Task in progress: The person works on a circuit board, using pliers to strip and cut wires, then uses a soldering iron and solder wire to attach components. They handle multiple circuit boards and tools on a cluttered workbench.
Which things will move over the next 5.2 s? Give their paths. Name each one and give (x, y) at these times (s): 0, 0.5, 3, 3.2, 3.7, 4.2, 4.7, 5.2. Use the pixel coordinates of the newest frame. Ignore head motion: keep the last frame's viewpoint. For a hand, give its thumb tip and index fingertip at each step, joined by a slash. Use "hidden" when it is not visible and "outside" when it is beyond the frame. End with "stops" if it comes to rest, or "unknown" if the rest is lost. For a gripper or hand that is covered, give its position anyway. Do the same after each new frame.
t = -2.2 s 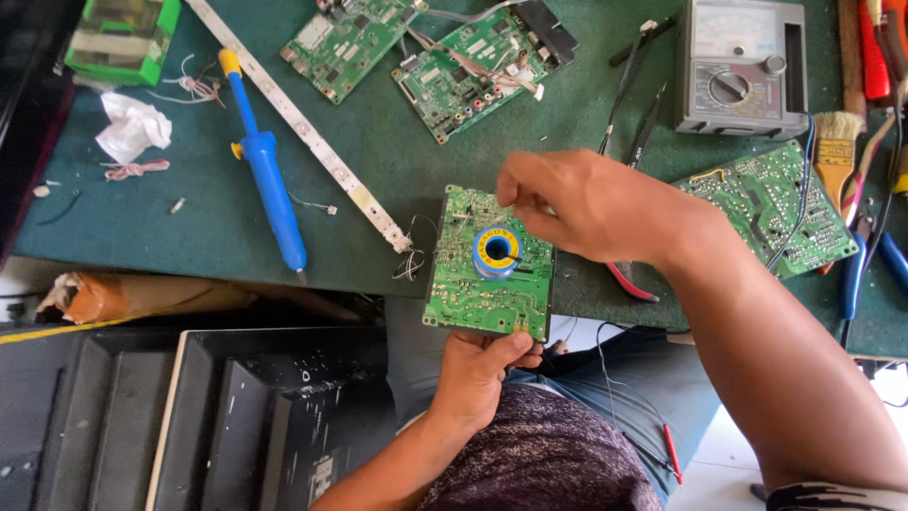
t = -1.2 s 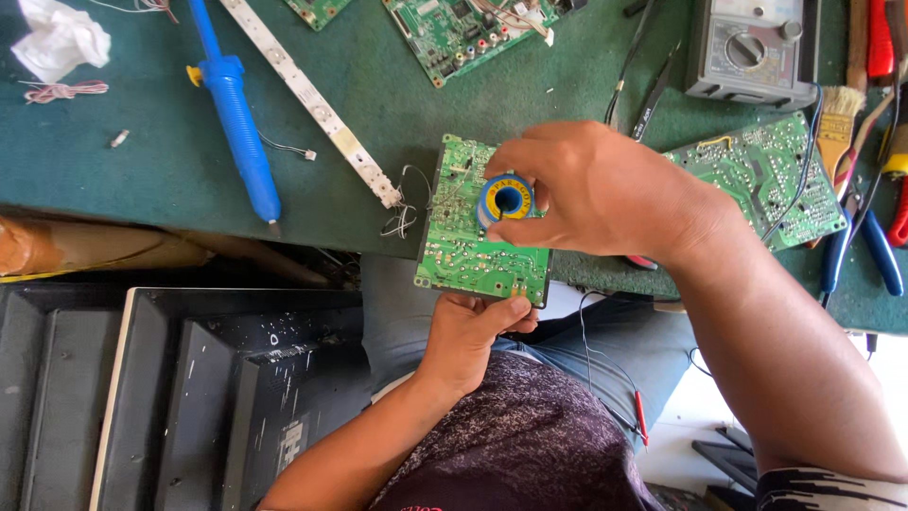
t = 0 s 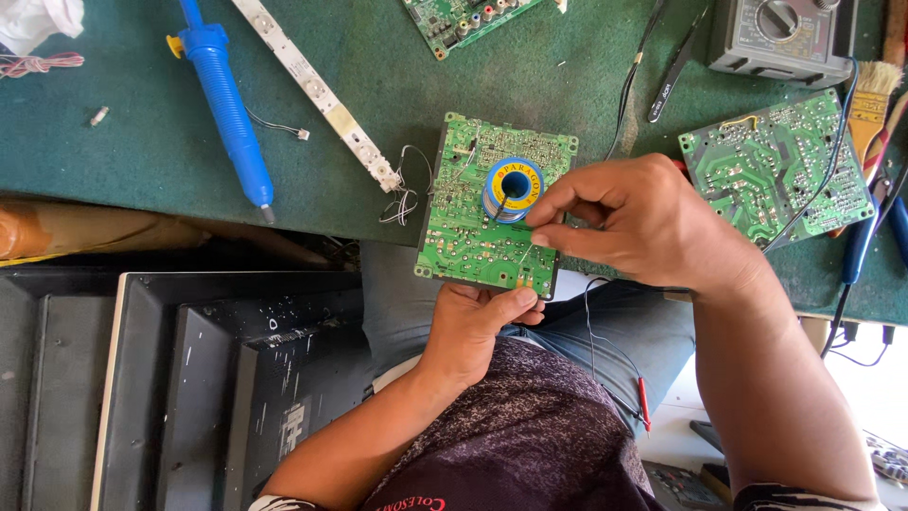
orange-handled soldering iron: hidden hidden hidden (770, 360) (662, 333) (651, 324) (645, 319) (645, 317)
left hand: (530, 295)/(532, 289) (530, 294)/(530, 286) (524, 296)/(523, 289) (522, 299)/(519, 294) stops
right hand: (536, 237)/(534, 226) (534, 236)/(534, 226) (846, 367)/(858, 362) (807, 375)/(823, 365) (670, 344)/(683, 329) (655, 327)/(661, 315) (653, 321)/(657, 307) (653, 320)/(657, 305)

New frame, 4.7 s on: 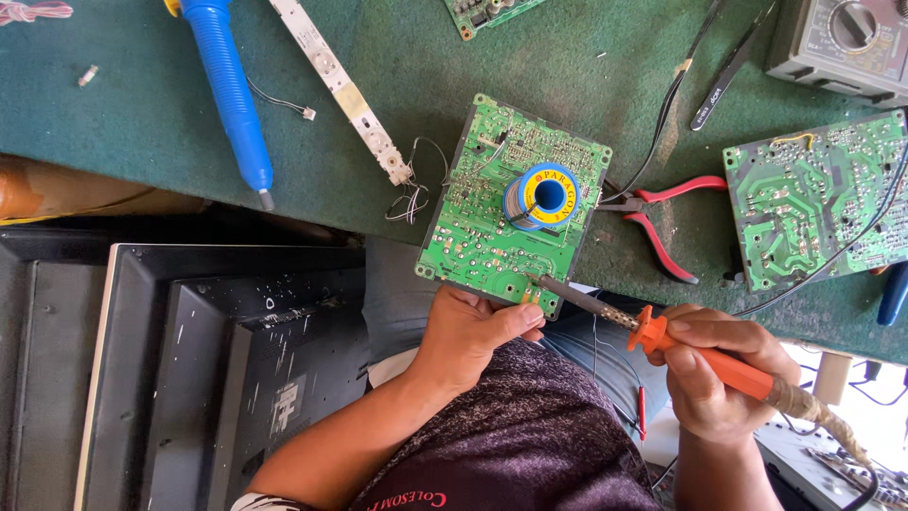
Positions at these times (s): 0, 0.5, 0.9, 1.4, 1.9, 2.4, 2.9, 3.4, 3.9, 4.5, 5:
blue and yellow solder wire spool: (542, 197) (542, 197) (542, 197) (542, 197) (542, 197) (542, 197) (542, 197) (579, 190) (825, 369) (796, 374) (788, 378)
orange-handled soldering iron: (672, 343) (672, 341) (672, 341) (672, 342) (724, 356) (748, 340) (690, 195) (680, 149) hidden hidden hidden
right hand: (682, 347)/(686, 332) (681, 347)/(687, 329) (681, 348)/(685, 330) (681, 349)/(684, 332) (739, 369)/(741, 356) (772, 362)/(773, 339) (581, 271)/(647, 206) (561, 205)/(640, 157) (892, 360)/(859, 314) (813, 411)/(859, 348) (807, 410)/(853, 355)

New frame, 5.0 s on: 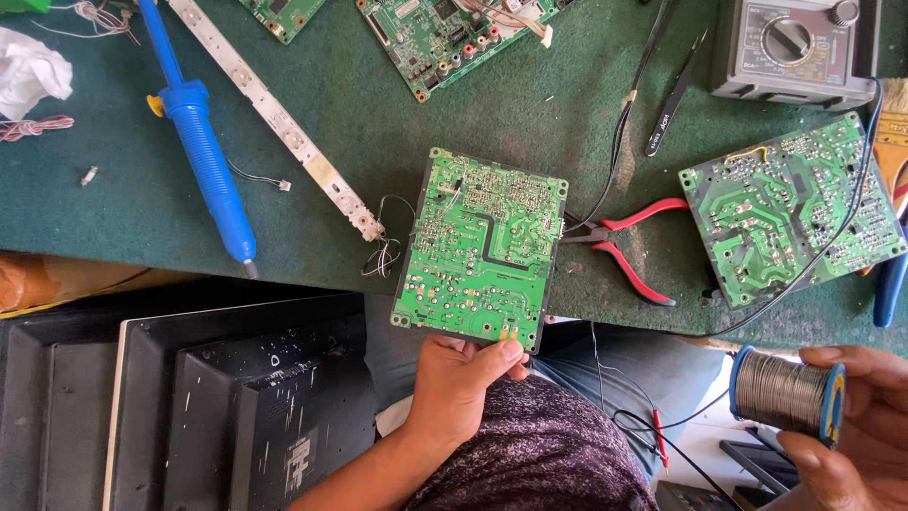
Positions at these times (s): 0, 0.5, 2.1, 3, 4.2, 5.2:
blue and yellow solder wire spool: (786, 395) (621, 308) (510, 431) (450, 391) (467, 381) (474, 381)
orange-handled soldering iron: hidden (718, 302) (645, 407) (755, 457) (662, 395) (660, 395)
left hand: (517, 346)/(515, 343) (510, 342)/(509, 335) (533, 495)/(514, 408) (478, 408)/(454, 357) (493, 395)/(468, 346) (499, 394)/(476, 345)
right hand: (799, 431)/(840, 367) (611, 337)/(687, 310) (582, 434)/(633, 439) (764, 489)/(748, 457) (661, 402)/(667, 393) (659, 402)/(666, 391)

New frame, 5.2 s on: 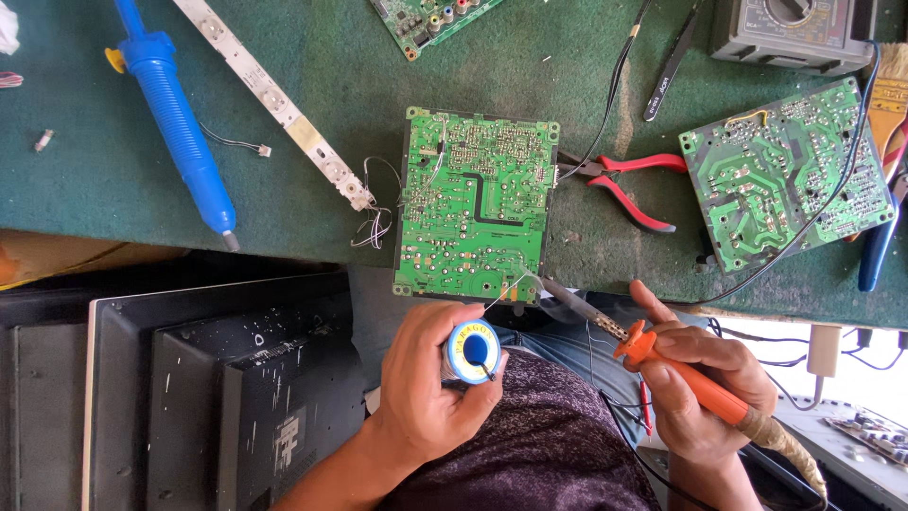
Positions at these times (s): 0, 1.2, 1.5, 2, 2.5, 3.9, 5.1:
blue and yellow solder wire spool: (471, 352) (471, 352) (476, 351) (471, 353) (444, 360) (442, 352) (447, 351)
orange-handled soldering iron: (661, 359) (663, 360) (662, 359) (662, 359) (699, 427) (672, 354) (640, 346)
left hand: (501, 362)/(477, 313) (502, 362)/(474, 314) (504, 361)/(480, 314) (505, 362)/(475, 312) (481, 356)/(442, 317) (476, 355)/(444, 311) (478, 355)/(447, 311)
right hand: (660, 366)/(667, 355) (662, 364)/(669, 357) (660, 363)/(667, 357) (660, 364)/(667, 357) (724, 457)/(722, 428) (686, 366)/(686, 343) (645, 352)/(648, 333)

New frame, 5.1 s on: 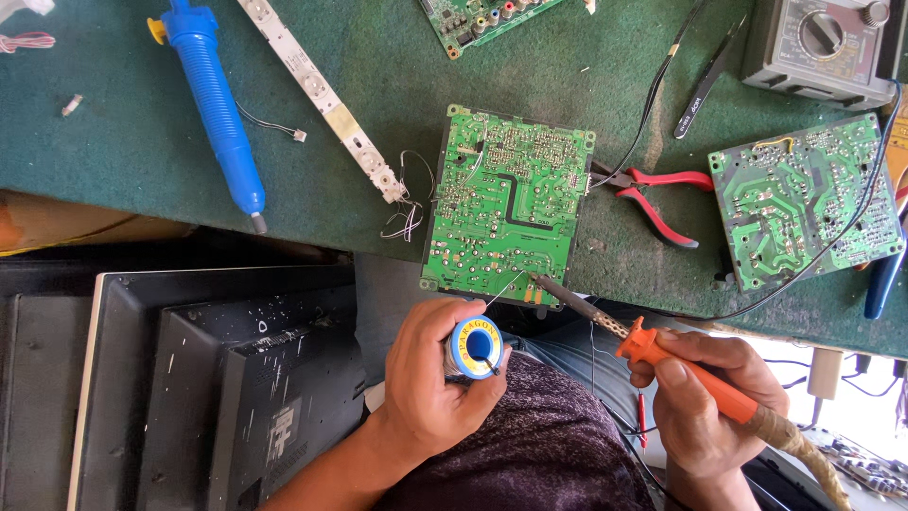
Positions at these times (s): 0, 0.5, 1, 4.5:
blue and yellow solder wire spool: (474, 348) (477, 348) (466, 352) (122, 145)
orange-handled soldering iron: (661, 356) (661, 356) (687, 363) hidden
left hand: (504, 354)/(477, 308) (507, 356)/(478, 309) (500, 356)/(466, 311) (520, 305)/(513, 295)
right hand: (668, 362)/(670, 344) (668, 361)/(669, 342) (695, 374)/(697, 356) unknown

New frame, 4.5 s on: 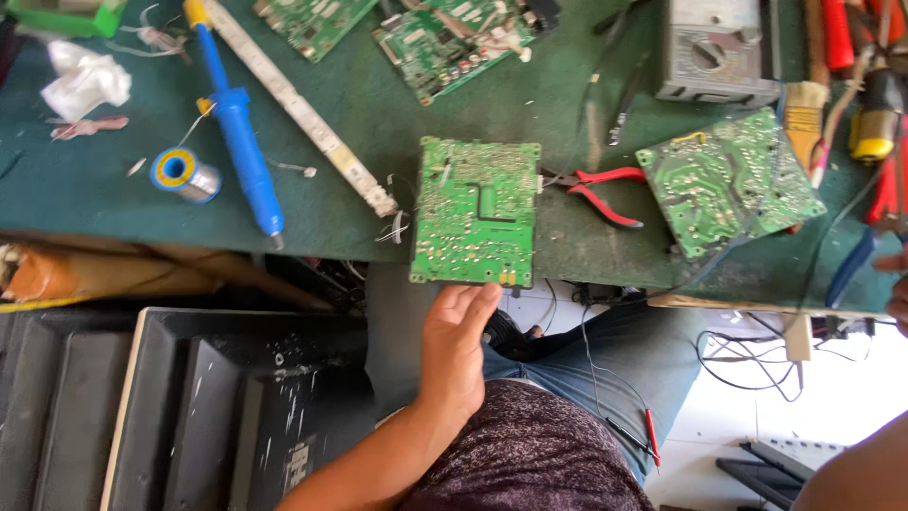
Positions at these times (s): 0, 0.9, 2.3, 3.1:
green circuit board with black L-shaped stripe: (477, 212) (459, 234) (472, 238) (474, 242)
blue-handled wire cutters: (865, 255) (802, 300) (546, 310) (565, 298)
left hand: (495, 290)/(490, 288) (470, 315)/(457, 334) (508, 327)/(505, 320) (510, 329)/(505, 317)

